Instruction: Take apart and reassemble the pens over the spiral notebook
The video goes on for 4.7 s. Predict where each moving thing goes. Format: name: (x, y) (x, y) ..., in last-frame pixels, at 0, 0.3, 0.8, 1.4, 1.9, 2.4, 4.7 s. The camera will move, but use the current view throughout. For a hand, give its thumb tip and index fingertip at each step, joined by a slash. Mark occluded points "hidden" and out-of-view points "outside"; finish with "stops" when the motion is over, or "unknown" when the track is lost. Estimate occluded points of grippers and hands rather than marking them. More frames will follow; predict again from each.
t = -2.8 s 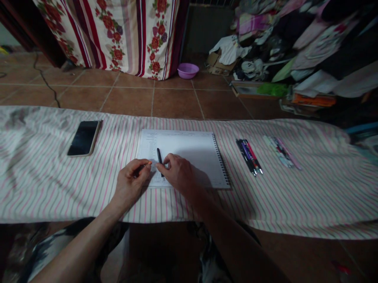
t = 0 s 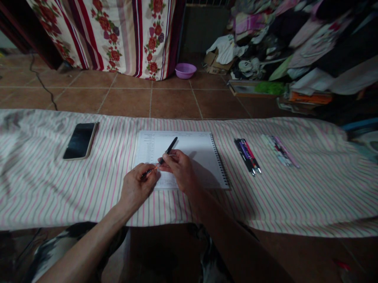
left hand: (156, 172)/(157, 170) (156, 172)/(157, 171) (156, 171)/(157, 171) (155, 170)/(156, 170) (155, 170)/(156, 169) (156, 169)/(156, 167) (154, 164)/(154, 161)

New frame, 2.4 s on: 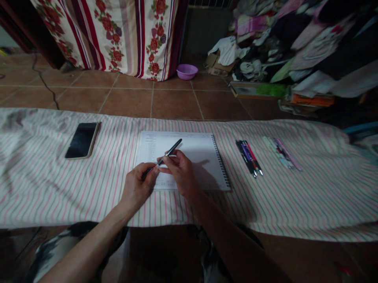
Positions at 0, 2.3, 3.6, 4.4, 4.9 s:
black pen barrel: (172, 150) (171, 152) (167, 150) (142, 141) (138, 142)
left hand: (157, 170)/(158, 168) (156, 164)/(156, 161) (159, 168)/(157, 165) (139, 158)/(144, 156) (142, 157)/(147, 155)
right hand: (163, 156)/(166, 155) (160, 156)/(161, 156) (158, 160)/(158, 159) (150, 164)/(154, 161) (147, 170)/(146, 165)

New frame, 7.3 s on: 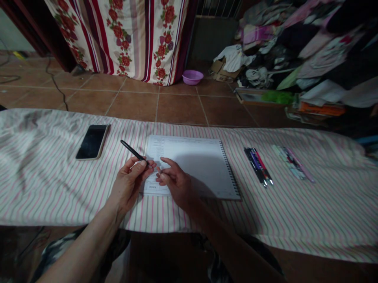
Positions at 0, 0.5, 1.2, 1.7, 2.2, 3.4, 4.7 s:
black pen barrel: (134, 152) (138, 157) (153, 166) stops
left hand: (147, 163)/(145, 159) (149, 167)/(149, 165) (158, 169)/(149, 177) unknown
right hand: (162, 175)/(160, 161) (163, 175)/(159, 169) (166, 169)/(164, 164) (164, 172)/(162, 167) stops

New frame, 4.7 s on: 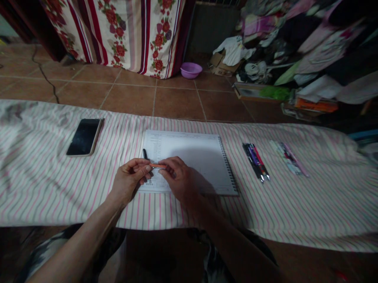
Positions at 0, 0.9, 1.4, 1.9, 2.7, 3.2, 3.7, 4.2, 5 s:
left hand: (152, 168)/(150, 164) (151, 167)/(150, 165) (149, 166)/(149, 163) (149, 164)/(148, 161) (148, 162)/(147, 163) (148, 163)/(146, 161) (148, 163)/(146, 160) (147, 162)/(145, 158) (151, 165)/(149, 161)

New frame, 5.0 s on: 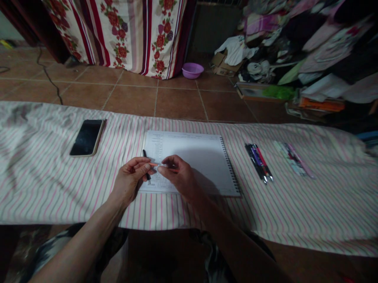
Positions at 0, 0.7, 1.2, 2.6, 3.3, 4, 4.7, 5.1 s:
left hand: (152, 166)/(150, 162) (155, 169)/(154, 164) (153, 167)/(152, 163) (152, 168)/(153, 167) (153, 168)/(152, 163) (156, 171)/(156, 168) stops
right hand: (159, 168)/(162, 165) (160, 167)/(157, 165) (158, 168)/(157, 166) (152, 171)/(149, 170) (157, 167)/(153, 168) (158, 169)/(152, 169) (158, 169)/(153, 173) (159, 168)/(153, 168)

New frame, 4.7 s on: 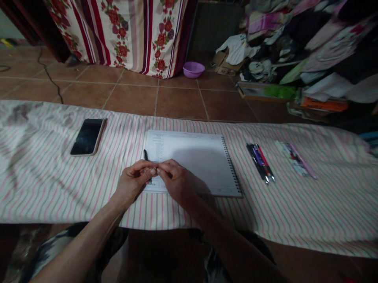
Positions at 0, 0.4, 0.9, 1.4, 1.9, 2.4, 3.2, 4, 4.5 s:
black pen barrel: (146, 159) (146, 159) (146, 159) (146, 159) (146, 159) (146, 159) (144, 164) (144, 162) (132, 155)
thin orange pen refill: (159, 167) (160, 167) (170, 164) (167, 165) (166, 166) (164, 162) (163, 162) (161, 164) (159, 167)
left hand: (157, 171)/(157, 167) (156, 170)/(156, 166) (151, 167)/(153, 162) (150, 167)/(154, 163) (149, 164)/(150, 161) (147, 165)/(143, 167) (152, 164)/(144, 171) (152, 166)/(145, 171) (142, 151)/(138, 161)
right hand: (159, 169)/(154, 172) (160, 168)/(153, 167) (169, 165)/(166, 168) (168, 167)/(165, 170) (166, 166)/(163, 167) (166, 161)/(161, 164) (164, 161)/(160, 164) (162, 164)/(159, 167) (160, 167)/(157, 171)

